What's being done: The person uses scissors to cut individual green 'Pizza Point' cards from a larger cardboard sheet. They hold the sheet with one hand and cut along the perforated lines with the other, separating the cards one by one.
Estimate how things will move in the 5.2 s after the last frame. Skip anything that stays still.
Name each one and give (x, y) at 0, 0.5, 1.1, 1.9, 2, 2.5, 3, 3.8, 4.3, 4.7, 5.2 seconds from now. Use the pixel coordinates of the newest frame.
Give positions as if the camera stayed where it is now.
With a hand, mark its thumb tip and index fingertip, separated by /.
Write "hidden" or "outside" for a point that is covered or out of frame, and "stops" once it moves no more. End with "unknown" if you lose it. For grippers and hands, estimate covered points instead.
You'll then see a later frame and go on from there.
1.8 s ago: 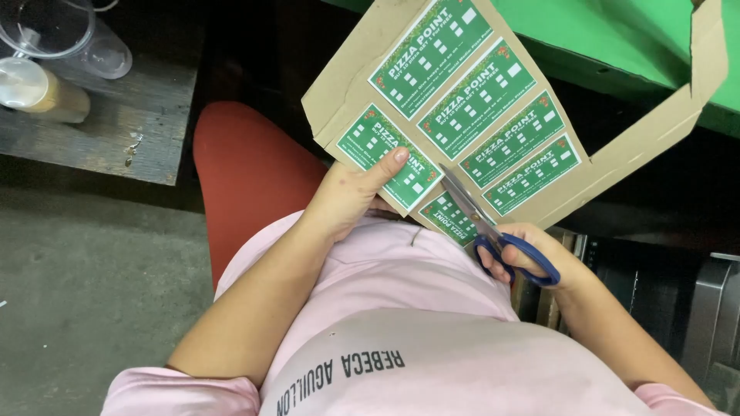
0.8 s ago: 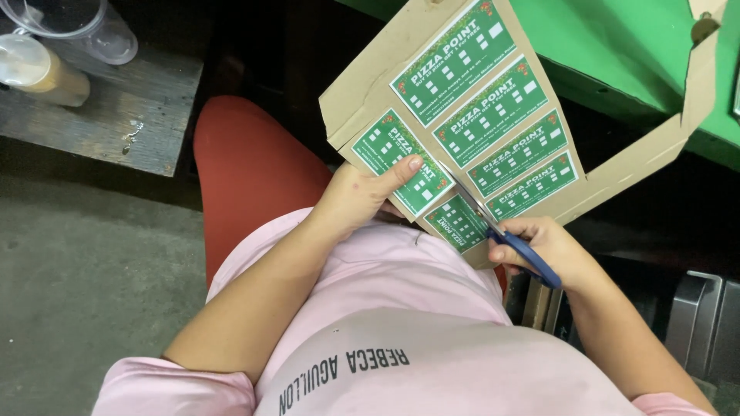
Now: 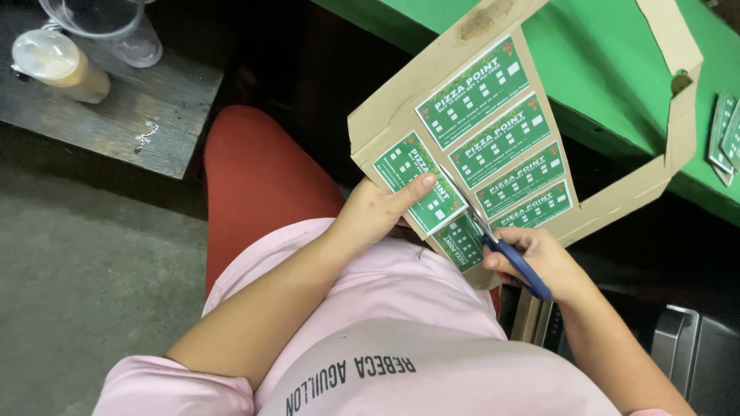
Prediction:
blue-handled scissors: (483, 231) (482, 226) (478, 225) (466, 209) (463, 207) (445, 207) (442, 206) (621, 216) (607, 214) (627, 215) (503, 266)
cardboard sheet with green cards: (518, 136) (522, 134) (522, 138) (506, 129) (500, 126) (511, 125) stops
green Pizza Point card: (420, 184) (421, 186) (424, 194) (415, 194) (412, 195) (366, 190) (358, 235) (507, 212) (498, 199) (506, 188) (465, 155)
left hand: (431, 164)/(424, 171) (430, 152)/(425, 155) (434, 158)/(431, 158) (423, 163)/(423, 164) (420, 159)/(418, 161) (370, 169)/(397, 161) (370, 207)/(388, 227) (480, 147)/(559, 138) (558, 235)/(562, 194) (567, 236)/(565, 182) (501, 200)/(490, 172)
right hand: (477, 261)/(490, 266) (476, 259)/(490, 267) (465, 252)/(481, 259) (449, 237)/(472, 245) (445, 234)/(470, 243) (435, 234)/(458, 238) (432, 235)/(455, 244) (539, 260)/(536, 196) (534, 245)/(527, 223) (541, 235)/(538, 230) (491, 323)/(470, 267)

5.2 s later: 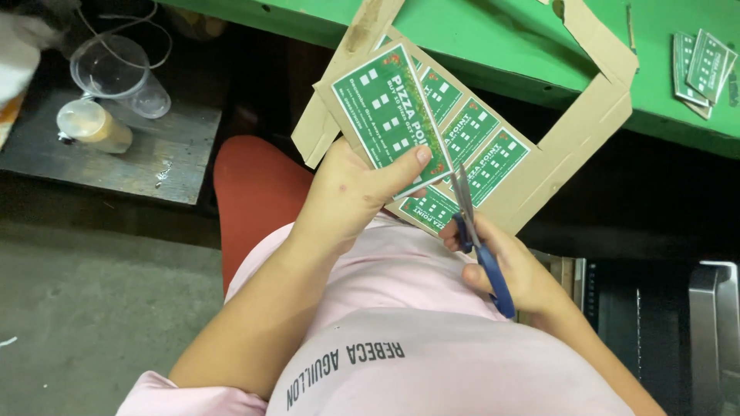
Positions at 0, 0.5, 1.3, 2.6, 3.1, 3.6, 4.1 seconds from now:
blue-handled scissors: (469, 225) (467, 219) (470, 218) (470, 211) stops
green Pizza Point card: (391, 121) (398, 126) (400, 123) (399, 129) (396, 136) (409, 146) (405, 146)
left hand: (427, 152)/(420, 133) (432, 158)/(429, 144) (431, 160)/(432, 149) (432, 161)/(434, 150) (424, 137)/(425, 134) (437, 154)/(435, 150) (439, 149)/(440, 146)
right hand: (460, 274)/(446, 235) (459, 269)/(441, 234) (461, 261)/(447, 241) (455, 254)/(454, 245) (443, 250)/(449, 251) stops

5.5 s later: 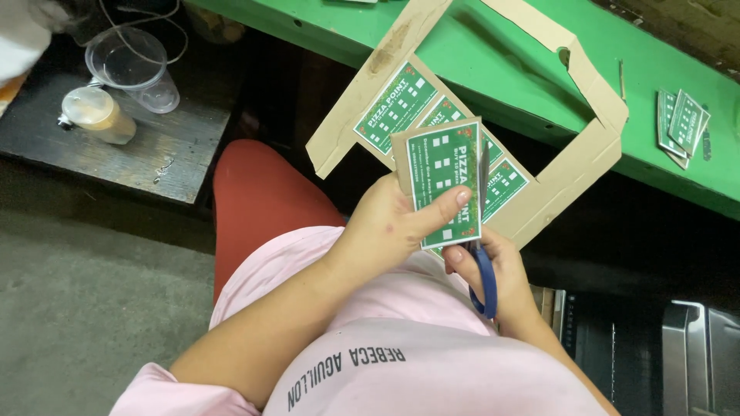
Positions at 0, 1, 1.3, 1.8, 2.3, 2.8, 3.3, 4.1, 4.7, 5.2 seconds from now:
blue-handled scissors: (479, 226) (480, 227) (479, 228) (482, 230) (529, 187) (598, 179) (535, 169) (458, 217) stops
green Pizza Point card: (443, 185) (441, 184) (442, 185) (448, 193) (458, 213) (482, 201) (432, 154) (409, 138) stops
left hand: (469, 196)/(466, 192) (467, 198)/(467, 192) (469, 198)/(464, 191) (469, 206)/(463, 205) (492, 229)/(474, 209) (429, 158)/(453, 159) (473, 185)/(459, 213) (468, 160)/(455, 170) (469, 158)/(455, 171) (473, 150)/(459, 150)
right hand: (445, 246)/(447, 252) (444, 241)/(446, 252) (442, 243)/(445, 248) (449, 252)/(448, 248) (486, 206)/(485, 223) (537, 191)/(526, 211) (486, 195)/(477, 206) (434, 252)/(422, 212) (443, 254)/(422, 220) (440, 249)/(421, 223)

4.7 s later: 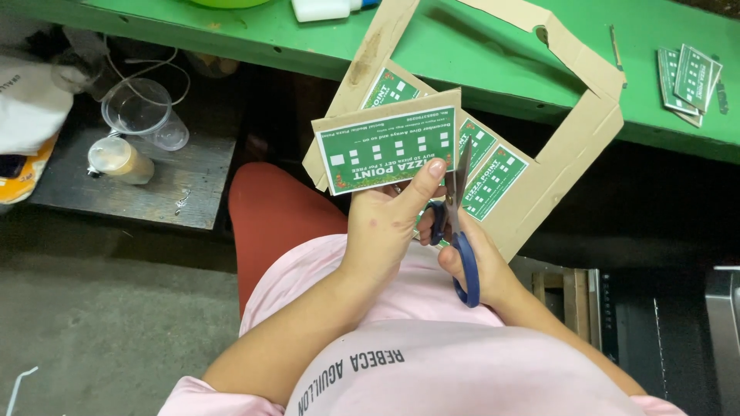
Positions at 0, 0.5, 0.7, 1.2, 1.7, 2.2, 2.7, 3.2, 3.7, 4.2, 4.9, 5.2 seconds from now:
blue-handled scissors: (454, 214) (454, 214) (453, 212) (455, 209) (452, 205) (452, 204) (452, 202) (459, 200) (462, 201) (463, 200) (506, 187) (520, 175)
green Pizza Point card: (387, 148) (389, 149) (387, 149) (386, 148) (382, 148) (382, 148) (380, 148) (397, 160) (400, 164) (400, 165) (419, 172) (448, 171)
left hand: (446, 160)/(439, 172) (448, 152)/(438, 151) (451, 158)/(439, 158) (448, 154)/(437, 154) (444, 150)/(434, 152) (446, 153)/(428, 142) (444, 157)/(425, 133) (456, 174)/(435, 150) (461, 177)/(442, 165) (456, 177)/(442, 163) (458, 210)/(447, 198) (453, 217)/(443, 206)
right hand: (440, 253)/(421, 221) (437, 249)/(421, 224) (436, 246)/(422, 225) (432, 240)/(422, 233) (425, 233)/(426, 235) (424, 231)/(428, 238) (424, 230)/(431, 237) (431, 222)/(429, 230) (434, 221)/(436, 234) (436, 220)/(441, 232) (477, 209)/(466, 210) (465, 205)/(474, 205)

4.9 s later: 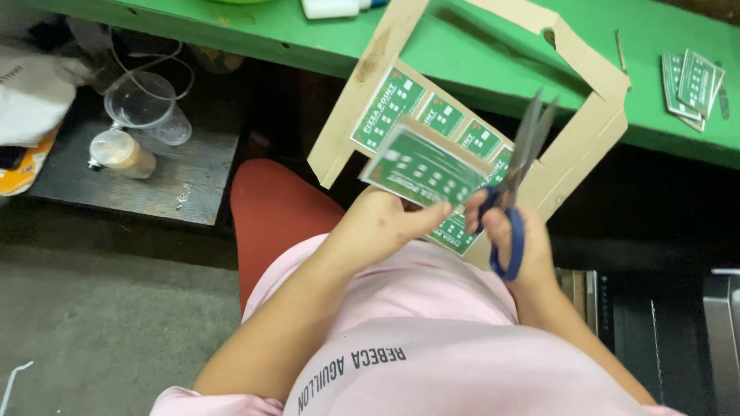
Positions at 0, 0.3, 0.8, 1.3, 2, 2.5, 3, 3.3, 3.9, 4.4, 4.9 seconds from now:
blue-handled scissors: (511, 185) (525, 173) (454, 213) (444, 217) (448, 214) stops
green Pizza Point card: (425, 168) (452, 169) (385, 118) (394, 111) (400, 108) (400, 108) (401, 108) (403, 108) (399, 115) (406, 142) (403, 144)
left hand: (465, 206)/(453, 194) (460, 213)/(449, 203) (426, 143)/(415, 156) (423, 144)/(414, 150) (432, 137)/(425, 147) (429, 138)/(420, 147) (429, 140)/(421, 142) (428, 144)/(422, 144) (411, 132)/(402, 126) stops
right hand: (482, 207)/(470, 207) (470, 202)/(479, 202) (437, 247)/(426, 226) (426, 254)/(416, 232) (427, 245)/(416, 232) (425, 243)/(417, 233) (423, 241)/(422, 239) (423, 240)/(424, 243) (427, 238)/(433, 245) (422, 236)/(421, 239) (421, 237)/(429, 243)

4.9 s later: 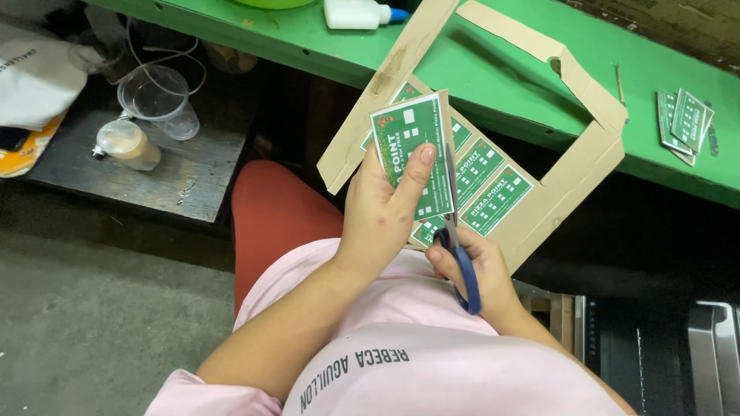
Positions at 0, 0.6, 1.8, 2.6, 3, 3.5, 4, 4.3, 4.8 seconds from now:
blue-handled scissors: (451, 225) (450, 231) (464, 224) (477, 215) (514, 211) outside (604, 241) (574, 225) (617, 180)
green Pizza Point card: (413, 158) (417, 166) (433, 180) (439, 193) (450, 200) (696, 108) (696, 108) hidden hidden
left hand: (427, 143)/(421, 144) (431, 147)/(427, 154) (449, 168)/(443, 174) (459, 178)/(453, 188) (489, 189)/(486, 179) (460, 186)/(462, 185) (420, 194)/(421, 199) (448, 204)/(440, 211) (470, 224)/(461, 223)
right hand: (425, 249)/(431, 256) (421, 253)/(421, 257) (432, 239)/(436, 245) (447, 242)/(451, 244) (478, 230)/(485, 232) outside/(734, 137) (582, 243)/(572, 252) (551, 231)/(549, 240) (581, 190)/(581, 199)

